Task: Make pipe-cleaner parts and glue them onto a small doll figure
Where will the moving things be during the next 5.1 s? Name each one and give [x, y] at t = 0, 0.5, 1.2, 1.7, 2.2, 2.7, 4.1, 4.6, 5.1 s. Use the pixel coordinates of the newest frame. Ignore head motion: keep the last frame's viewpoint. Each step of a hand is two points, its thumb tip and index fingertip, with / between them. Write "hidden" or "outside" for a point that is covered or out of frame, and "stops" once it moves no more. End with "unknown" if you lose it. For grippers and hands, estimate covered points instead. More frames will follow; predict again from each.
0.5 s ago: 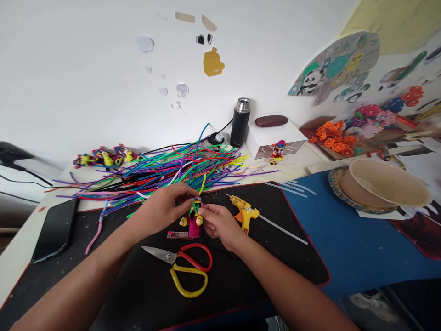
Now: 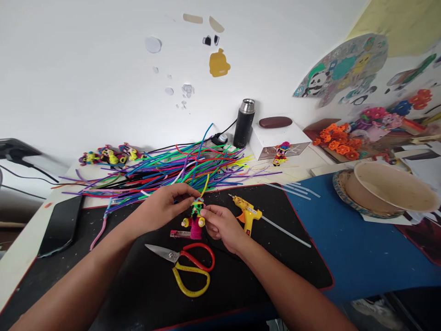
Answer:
small pipe-cleaner doll with green face and magenta body: [196, 218] [195, 219] [197, 220] [196, 221] [197, 221] [199, 219] [198, 222] [205, 214] [203, 217]
left hand: [197, 199]/[201, 198] [199, 202]/[201, 201] [190, 196]/[195, 193] [187, 202]/[193, 197] [149, 174]/[151, 173] [88, 165]/[71, 157] [198, 200]/[200, 197] [190, 218]/[194, 219] [203, 231]/[194, 226]
right hand: [199, 210]/[203, 217] [199, 211]/[203, 218] [202, 212]/[205, 218] [201, 214]/[206, 221] [203, 214]/[209, 221] [205, 212]/[213, 221] [202, 214]/[204, 221] [211, 206]/[218, 216] [209, 208]/[216, 219]

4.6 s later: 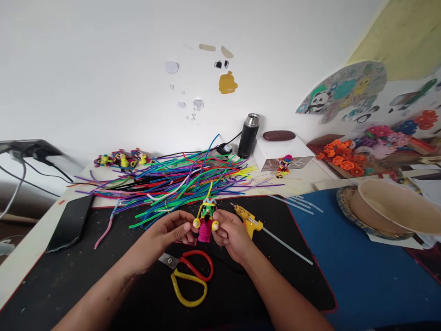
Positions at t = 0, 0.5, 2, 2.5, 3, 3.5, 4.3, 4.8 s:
small pipe-cleaner doll with green face and magenta body: [206, 221] [204, 223] [212, 179] [215, 182] [216, 183] [216, 183] [211, 182] [210, 182]
left hand: [192, 223]/[195, 224] [204, 237]/[195, 231] [212, 191]/[205, 186] [214, 194]/[208, 189] [215, 194]/[210, 190] [214, 195]/[211, 192] [212, 194]/[206, 189] [212, 194]/[205, 185]
right hand: [213, 213]/[218, 224] [211, 215]/[216, 227] [221, 184]/[220, 198] [223, 187]/[221, 197] [223, 188]/[221, 197] [223, 188]/[221, 197] [220, 190]/[218, 199] [214, 192]/[215, 198]

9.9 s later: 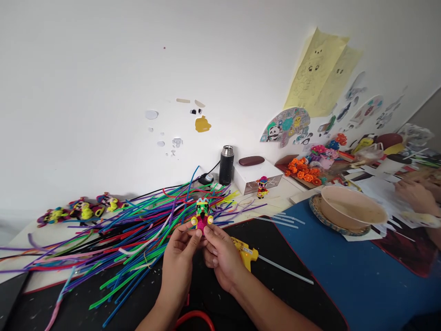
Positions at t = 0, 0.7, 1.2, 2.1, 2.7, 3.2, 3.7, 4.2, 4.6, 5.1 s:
small pipe-cleaner doll with green face and magenta body: [203, 215] [203, 216] [203, 216] [170, 206] [162, 222] [178, 225] [185, 226] [191, 227] [196, 233] [203, 250]
left hand: [200, 231]/[193, 224] [200, 232]/[194, 225] [200, 232]/[194, 226] [175, 221]/[165, 216] [164, 237]/[154, 232] [180, 244]/[176, 229] [183, 238]/[175, 222] [186, 240]/[180, 224] [190, 242]/[185, 228] [198, 256]/[195, 239]
right hand: [204, 227]/[206, 234] [204, 227]/[205, 232] [204, 228]/[205, 233] [210, 223]/[201, 225] [203, 232]/[194, 236] [208, 226]/[199, 230] [212, 221]/[204, 223] [213, 221]/[207, 226] [211, 223]/[208, 235] [218, 218]/[215, 229]

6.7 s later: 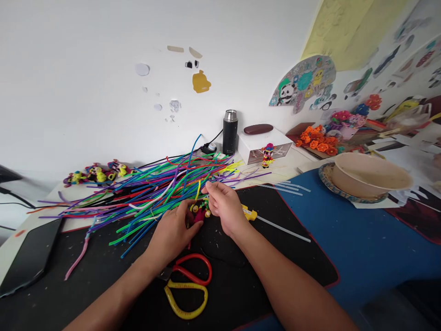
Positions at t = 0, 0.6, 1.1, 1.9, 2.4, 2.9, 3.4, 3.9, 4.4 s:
short yellow pipe cleaner: [198, 190] [198, 190] [198, 190] [198, 190] [198, 190] [198, 190] [198, 190] [186, 200] [194, 190]
left hand: [201, 220]/[199, 204] [164, 185]/[162, 179] [156, 180]/[156, 176] [154, 172]/[157, 174] [147, 172]/[152, 180] [159, 173]/[161, 181] [172, 191]/[174, 193] [194, 196]/[195, 201] [191, 197]/[193, 201]
right hand: [206, 180]/[205, 193] [213, 175]/[213, 190] [213, 178]/[218, 199] [213, 177]/[219, 199] [210, 178]/[216, 200] [212, 177]/[217, 200] [222, 184]/[228, 210] [221, 207]/[228, 233] [204, 217]/[213, 244]

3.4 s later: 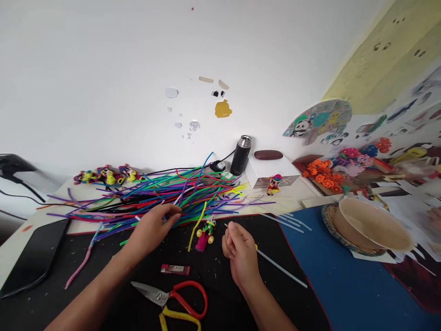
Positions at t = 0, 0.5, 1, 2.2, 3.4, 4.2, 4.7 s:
short yellow pipe cleaner: [196, 226] [194, 226] [202, 214] [195, 200] [195, 204] [195, 204] hidden
long purple pipe cleaner: hidden hidden hidden hidden [222, 212] [254, 179] [179, 193]
left hand: [180, 213]/[180, 213] [198, 217]/[198, 222] [195, 217]/[196, 221] [187, 204]/[186, 206] [194, 211]/[197, 212] [194, 205]/[196, 208] [194, 210]/[195, 213]
right hand: [232, 222]/[233, 246] [228, 247]/[230, 270] [211, 255]/[215, 280] [234, 207]/[233, 221] [238, 203]/[238, 204] [268, 211]/[269, 216] [204, 230]/[206, 235]

